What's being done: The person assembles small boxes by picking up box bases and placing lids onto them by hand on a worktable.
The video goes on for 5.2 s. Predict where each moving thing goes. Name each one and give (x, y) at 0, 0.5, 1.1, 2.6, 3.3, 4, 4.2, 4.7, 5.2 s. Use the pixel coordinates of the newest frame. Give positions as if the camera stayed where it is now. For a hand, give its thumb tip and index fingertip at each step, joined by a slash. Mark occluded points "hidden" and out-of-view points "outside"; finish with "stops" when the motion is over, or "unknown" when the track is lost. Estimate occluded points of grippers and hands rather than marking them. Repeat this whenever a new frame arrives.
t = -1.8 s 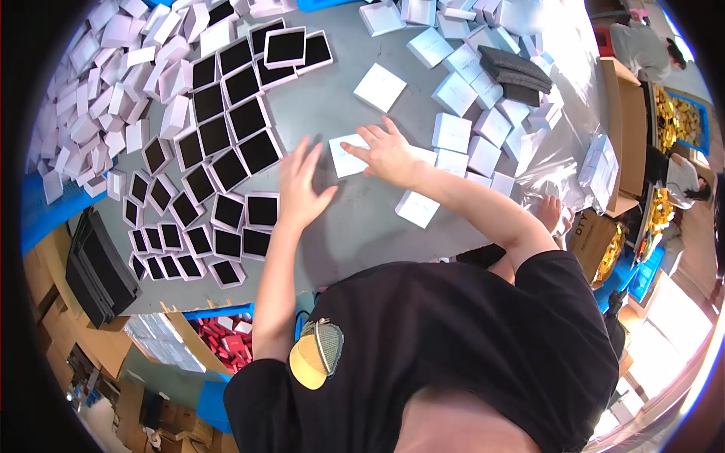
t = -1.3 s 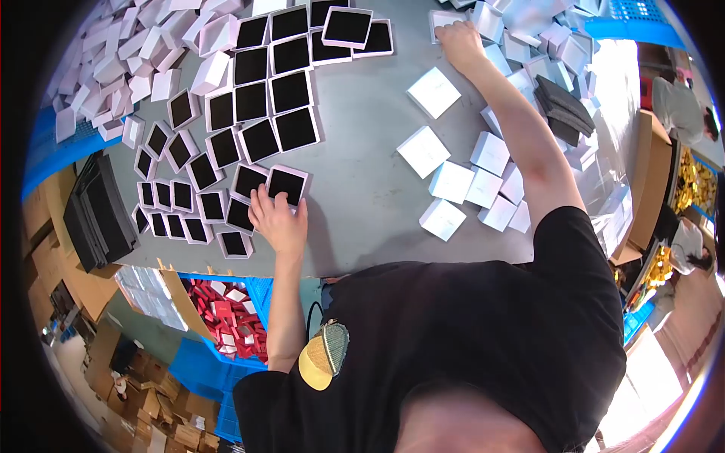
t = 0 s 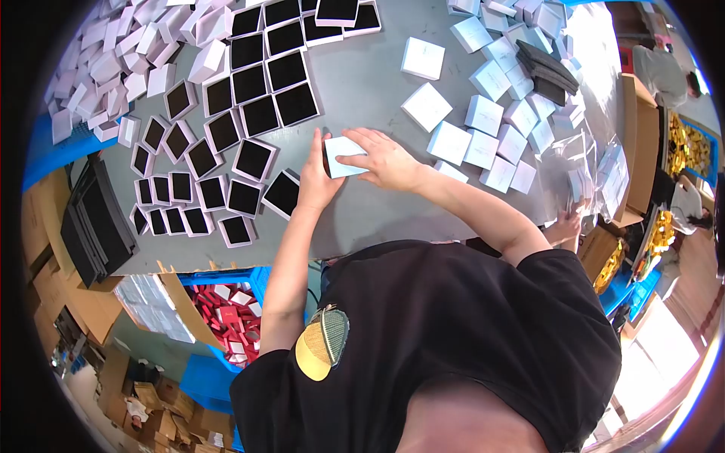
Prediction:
white box lid: (346, 156) (386, 151) (421, 164) stops
white box lid: hidden outside (422, 4) (394, 117) stops
white box lid: hidden hidden hidden hidden (385, 38) (323, 165) (328, 167) (344, 167) (371, 167)
white box lid: hidden hidden hidden hidden (354, 38) (371, 76) stops
box base with black insert: (283, 194) (284, 193) (320, 156) hidden hidden hidden hidden hidden hidden
box base with black insert: (244, 197) (244, 197) (244, 197) (244, 197) (320, 173) (316, 176) (318, 174) hidden hidden
left hand: (348, 170)/(317, 126) (293, 222)/(276, 196) (310, 182)/(306, 178) (294, 205)/(269, 174) (317, 193)/(305, 156) (335, 183)/(301, 147) (340, 182)/(307, 147) (339, 186)/(316, 147) (277, 186)/(245, 170)
right hand: (363, 174)/(341, 158) (405, 164)/(400, 150) (424, 22)/(434, 11) outside (403, 38)/(398, 34) (325, 170)/(320, 143) (326, 189)/(320, 148) (352, 189)/(333, 151) (382, 188)/(366, 151)

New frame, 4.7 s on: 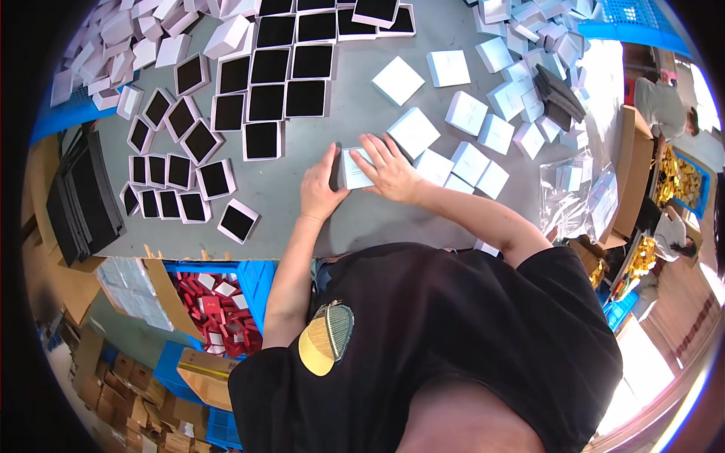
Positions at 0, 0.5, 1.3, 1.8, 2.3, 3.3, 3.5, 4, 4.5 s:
white box lid: (358, 168) (384, 171) (399, 177) stops
white box lid: (398, 80) (398, 80) (365, 127) (358, 126) (379, 122) (425, 113) stops
white box lid: hidden hidden hidden hidden hidden (494, 29) (479, 17) (433, 33) (351, 134)
box base with black insert: (262, 139) (262, 139) (343, 133) (350, 135) hidden hidden hidden hidden hidden
box base with black insert: (238, 221) (238, 221) (238, 221) (238, 221) (238, 221) (324, 151) (344, 138) (366, 126) (334, 143)
left hand: (349, 186)/(333, 144) (288, 179)/(258, 159) (361, 148)/(336, 105) (362, 148)/(336, 106) (303, 174)/(286, 151) (337, 166)/(305, 135) (346, 154)/(328, 119) (363, 140)/(348, 101) (360, 155)/(323, 111)
right hand: (363, 191)/(350, 150) (392, 192)/(383, 155) (376, 145)/(354, 108) (376, 147)/(346, 115) (388, 141)/(374, 108) (482, 42)/(489, 32) (477, 26)/(483, 16) (431, 49)/(439, 17) (371, 155)/(347, 117)

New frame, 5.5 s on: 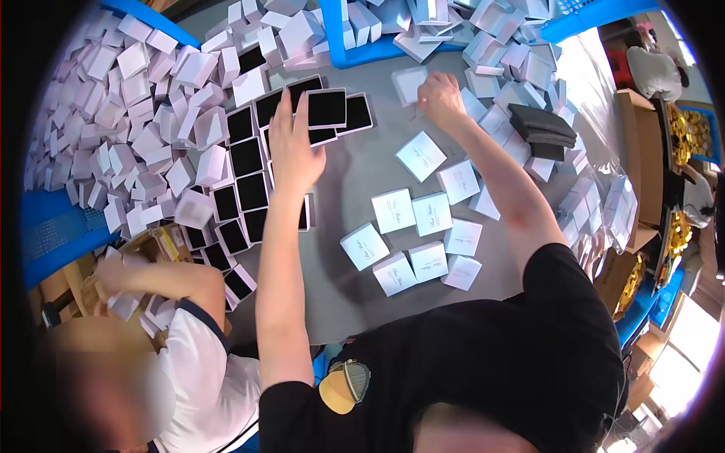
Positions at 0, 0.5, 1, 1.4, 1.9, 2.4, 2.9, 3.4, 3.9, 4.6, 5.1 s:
white box lid: (410, 85) (416, 87) (408, 128) (411, 112) (370, 174) (401, 190) (413, 191) stops
white box lid: hidden (468, 109) (468, 109) (468, 109) (468, 109) (468, 109) (437, 123) (399, 128) (412, 135) (425, 148) (425, 148)
white box lid: hidden hidden hidden hidden hidden (481, 83) (481, 83) (481, 83) (481, 83) (435, 111) (421, 99)
box base with black insert: (325, 109) (355, 158) (365, 174) (365, 171) (352, 181) (379, 193) hidden hidden hidden hidden hidden
box base with black insert: (356, 112) (356, 112) (356, 112) (356, 112) (356, 112) (356, 112) (366, 113) (380, 137) hidden hidden hidden
box base with black insert: (321, 135) (321, 135) (321, 135) (321, 135) (321, 135) (321, 135) (321, 135) (321, 135) (321, 135) (318, 129) (359, 137)
left hand: (317, 143)/(306, 95) (356, 179)/(341, 131) (363, 195)/(341, 157) (365, 196)/(343, 160) (368, 194)/(339, 154) (377, 208)/(379, 169) (353, 131)/(361, 97) (398, 150)/(370, 103) (376, 178)/(373, 141) (310, 148)/(306, 145) (360, 158)/(338, 119)
right hand: (419, 105)/(416, 95) (406, 99)/(419, 75) (408, 146)/(402, 101) (420, 129)/(400, 93) (388, 189)/(360, 169) (412, 202)/(395, 186) (439, 144)/(440, 115) (402, 147)/(389, 112) (411, 158)/(403, 129) (449, 130)/(434, 123) (429, 96)/(421, 90)

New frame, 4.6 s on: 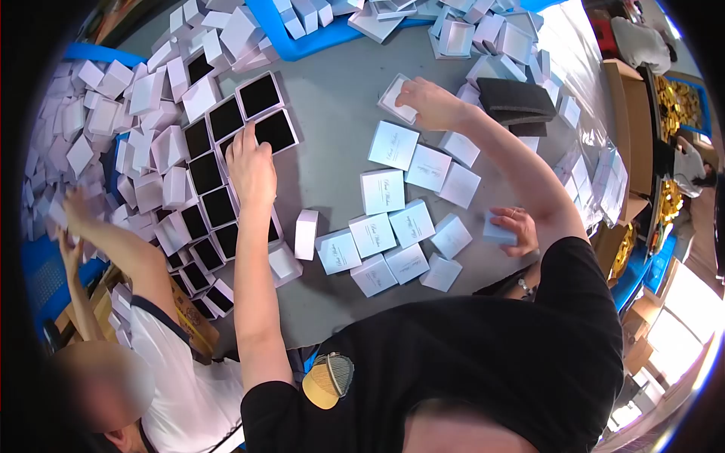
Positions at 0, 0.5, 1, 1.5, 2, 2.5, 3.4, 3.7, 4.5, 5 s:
white box lid: (399, 99) (379, 90) (341, 85) (315, 133) (318, 132) (403, 125) stops
box base with black insert: (275, 131) (320, 135) (327, 129) (308, 141) hidden hidden hidden hidden hidden hidden
box base with black insert: (259, 95) (259, 95) (259, 95) (259, 95) (259, 95) (267, 101) (315, 144) (319, 143) stops
left hand: (268, 155)/(263, 153) (322, 159)/(293, 120) (323, 156)/(292, 118) (324, 153)/(295, 117) (318, 158)/(293, 112) (262, 130)/(258, 123) (336, 156)/(302, 111) (334, 156)/(306, 111) (340, 154)/(314, 108) (347, 163)/(318, 108)
right hand: (418, 116)/(401, 109) (392, 82)/(382, 75) (353, 110)/(347, 69) (348, 148)/(315, 129) (351, 147)/(315, 131) (452, 114)/(452, 114) (344, 154)/(320, 130) (361, 150)/(318, 125) (351, 155)/(326, 117) (355, 157)/(325, 121)

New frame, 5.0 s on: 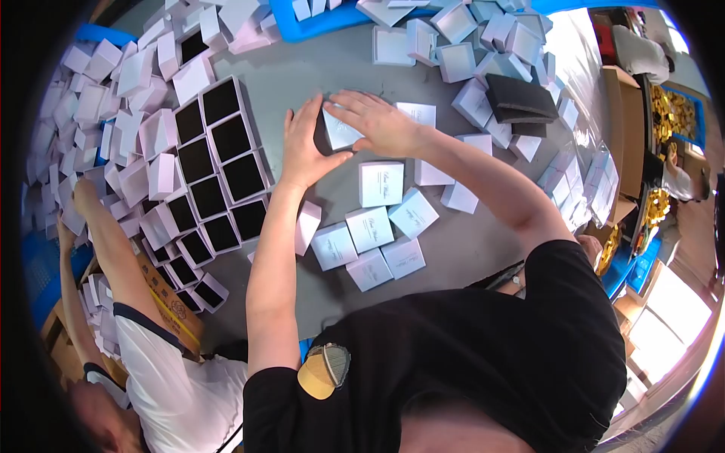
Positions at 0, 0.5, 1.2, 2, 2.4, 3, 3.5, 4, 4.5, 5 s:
white box lid: (342, 126) (410, 172) (420, 182) stops
empty white box half: (421, 42) (421, 42) (426, 94) hidden hidden hidden hidden hidden hidden hidden
white box lid: (392, 46) (392, 46) (392, 46) (392, 46) (372, 78) (368, 90) (371, 87) (328, 115) (371, 142) (392, 162)
white box lid: (457, 61) (457, 61) (457, 61) (457, 61) (457, 61) (457, 61) (457, 61) (457, 61) (457, 61) (429, 51)
box base with black insert: (230, 138) (230, 138) (230, 138) (230, 138) (230, 138) (245, 138) (322, 124) (307, 126) hidden hidden
box base with black insert: (220, 102) (220, 102) (220, 102) (220, 102) (220, 102) (220, 102) (220, 102) (220, 102) (220, 102) (240, 107)
left hand: (347, 154)/(321, 95) (338, 145)/(323, 116) (330, 128)/(330, 113) (228, 178)/(224, 166) (242, 156)/(232, 145) (231, 139)/(233, 118) (328, 147)/(314, 126) (331, 139)/(296, 84) (254, 123)/(253, 97) (228, 129)/(232, 86)
right hand: (356, 147)/(327, 108) (413, 174)/(401, 143) (446, 123)/(451, 115) (277, 67)/(272, 58) (386, 102)/(383, 89) (374, 114)/(364, 77) (374, 111)/(373, 72) (348, 132)/(315, 110) (387, 163)/(365, 136) (402, 74)/(409, 68)

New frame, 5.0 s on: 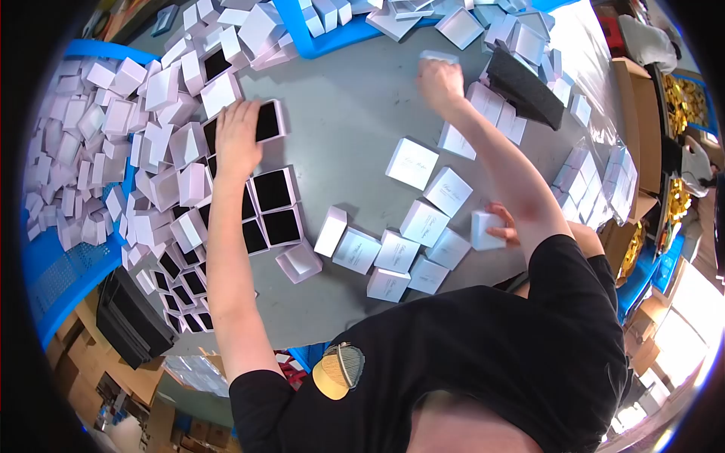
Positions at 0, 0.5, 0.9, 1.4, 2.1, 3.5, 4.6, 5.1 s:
white box lid: (438, 59) (380, 92) (333, 114) (330, 133) (338, 138) (345, 138) (400, 149) (400, 149)
white box lid: (459, 28) (459, 28) (459, 28) (459, 28) (459, 28) (459, 28) (396, 82) (375, 91)
box base with black insert: (265, 120) (334, 136) (334, 139) (314, 145) (318, 139) hidden hidden hidden
box base with black insert: (215, 63) (215, 63) (215, 63) (215, 63) (215, 63) (215, 63) (212, 66) (326, 120)
left hand: (255, 140)/(257, 100) (329, 156)/(310, 109) (331, 151)/(296, 112) (335, 152)/(300, 114) (334, 152)/(301, 113) (346, 165)/(320, 114) (207, 80)/(210, 72) (333, 144)/(326, 105)
right hand: (415, 83)/(421, 77) (399, 96)/(387, 60) (350, 135)/(323, 96) (354, 144)/(322, 132) (354, 150)/(318, 118) (360, 165)/(332, 136) (391, 99)/(378, 82) (379, 99)/(386, 65)

